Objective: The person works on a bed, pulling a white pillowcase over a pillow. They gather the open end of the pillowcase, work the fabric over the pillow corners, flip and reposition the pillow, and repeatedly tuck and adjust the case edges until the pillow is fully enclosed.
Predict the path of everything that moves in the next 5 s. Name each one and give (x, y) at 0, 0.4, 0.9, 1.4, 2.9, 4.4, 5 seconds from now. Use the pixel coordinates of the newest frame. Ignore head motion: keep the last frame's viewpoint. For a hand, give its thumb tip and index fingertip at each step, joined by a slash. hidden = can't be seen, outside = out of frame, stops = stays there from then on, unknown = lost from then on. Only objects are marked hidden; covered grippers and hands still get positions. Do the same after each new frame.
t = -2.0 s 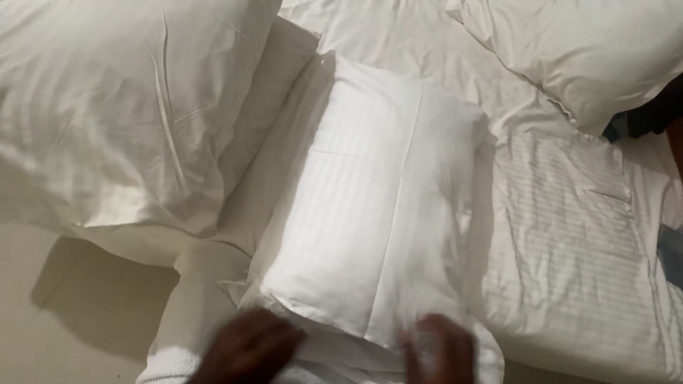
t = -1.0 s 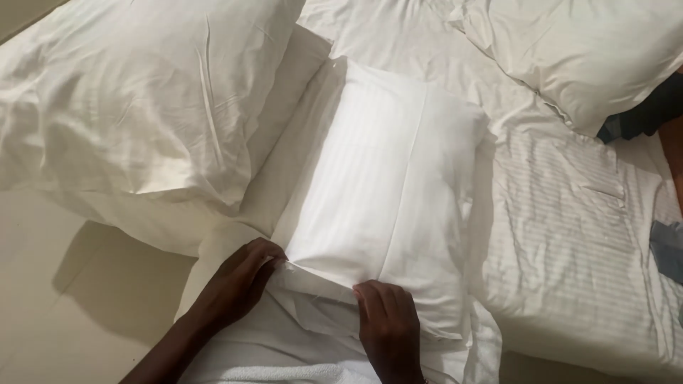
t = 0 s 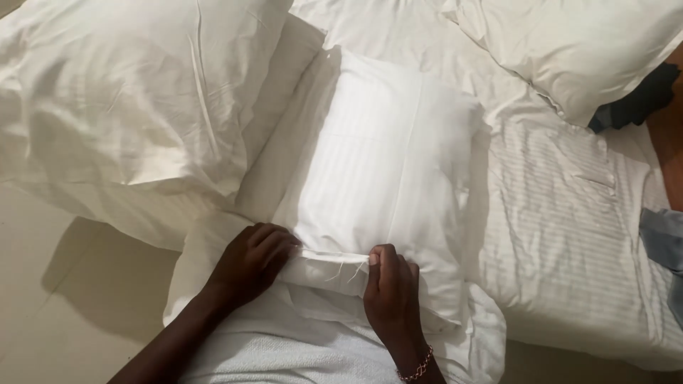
left hand: (290, 255)/(292, 248) (301, 265)/(298, 251) (296, 236)/(298, 237) (322, 256)/(320, 244) (346, 242)/(349, 238) (395, 260)/(396, 250) (398, 236)/(389, 243)
right hand: (374, 254)/(371, 258) (375, 256)/(373, 259) (329, 268)/(344, 253) (348, 249)/(346, 253) (378, 265)/(388, 259) (415, 256)/(412, 256) (429, 272)/(433, 270)

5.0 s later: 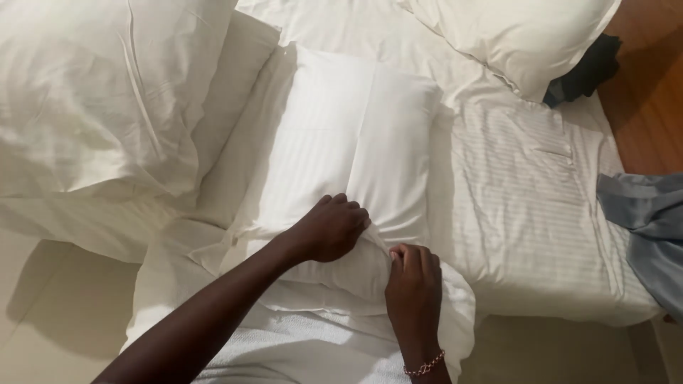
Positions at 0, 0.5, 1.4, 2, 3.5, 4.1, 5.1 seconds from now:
left hand: (361, 225)/(355, 233) (377, 236)/(375, 226) (384, 237)/(383, 233) (392, 242)/(389, 240) (404, 259)/(408, 253) (413, 259)/(412, 250) (419, 238)/(407, 240)
right hand: (392, 256)/(396, 253) (399, 250)/(397, 252) (409, 255)/(407, 255) (412, 262)/(415, 256) (422, 264)/(417, 263) (423, 269)/(417, 269) (421, 269)/(418, 258)

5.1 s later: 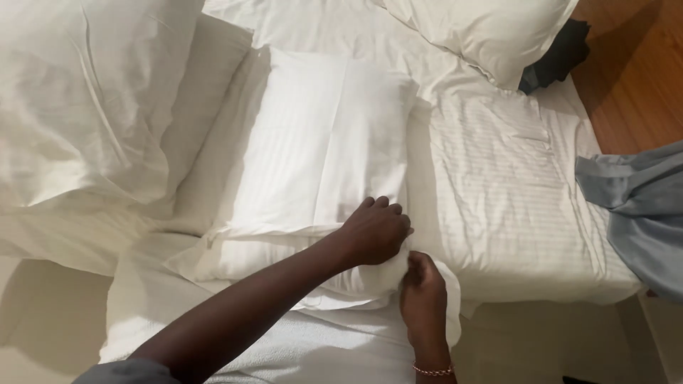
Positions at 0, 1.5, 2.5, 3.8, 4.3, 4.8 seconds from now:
left hand: (404, 236)/(393, 238) (370, 249)/(367, 238) (368, 252)/(366, 247) (335, 242)/(337, 236) (315, 249)/(316, 239) (304, 241)/(309, 233)
right hand: (408, 267)/(405, 256) (406, 260)/(393, 252) (400, 254)/(395, 256) (354, 247)/(357, 237) (355, 241)/(356, 240) (330, 246)/(334, 235)

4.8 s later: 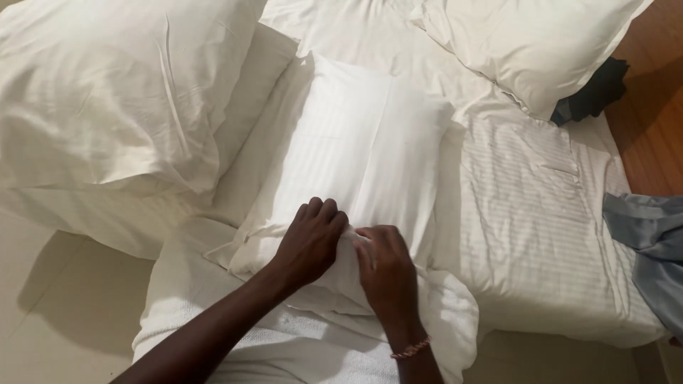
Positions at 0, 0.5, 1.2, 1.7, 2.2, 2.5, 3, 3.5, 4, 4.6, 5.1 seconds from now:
left hand: (331, 236)/(337, 229) (325, 241)/(325, 235) (318, 229)/(320, 226) (301, 234)/(299, 229) (302, 225)/(304, 222) (305, 224)/(304, 223) (277, 227)/(276, 223) (276, 216)/(278, 215) (277, 221)/(277, 216) (268, 230)/(268, 226) (264, 230)/(267, 222)
right hand: (358, 242)/(363, 233) (358, 234)/(357, 234) (331, 239)/(335, 227) (337, 227)/(336, 229) (320, 233)/(325, 222) (312, 228)/(315, 222) (319, 221)/(321, 222) (318, 225)/(318, 221) (293, 224)/(299, 224) stops

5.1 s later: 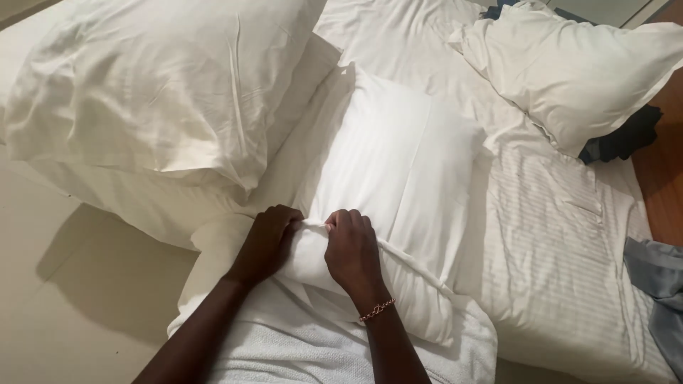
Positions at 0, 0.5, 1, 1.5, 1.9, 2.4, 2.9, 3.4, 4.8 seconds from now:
pillow in white striped pillowcase: (388, 201) (390, 202) (390, 202) (393, 201) (395, 198) (400, 191) (455, 167) (430, 190) (385, 193)
left hand: (295, 225)/(298, 218) (295, 218)/(300, 218) (295, 232)/(287, 230) (298, 223)/(296, 219) (295, 225)/(296, 221) (303, 220)/(318, 219) (380, 235)/(409, 248) (345, 204)/(335, 180) (457, 309)/(449, 293)
right hand: (328, 227)/(331, 226) (308, 224)/(312, 218) (315, 218)/(317, 217) (314, 219)/(315, 219) (312, 236)/(314, 230) (328, 238)/(343, 209) (481, 195)/(511, 181) (490, 280)/(483, 263) (448, 319)/(454, 308)

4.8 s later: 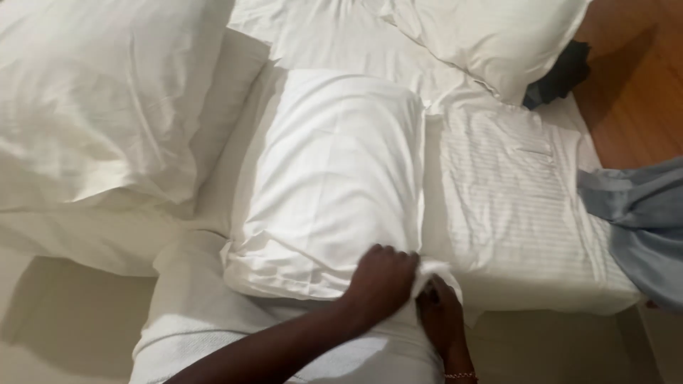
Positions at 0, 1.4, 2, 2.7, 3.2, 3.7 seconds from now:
left hand: (417, 284)/(408, 270) (418, 292)/(405, 280) (394, 285)/(402, 274) (404, 285)/(406, 277) (408, 283)/(404, 274) (368, 287)/(374, 278)

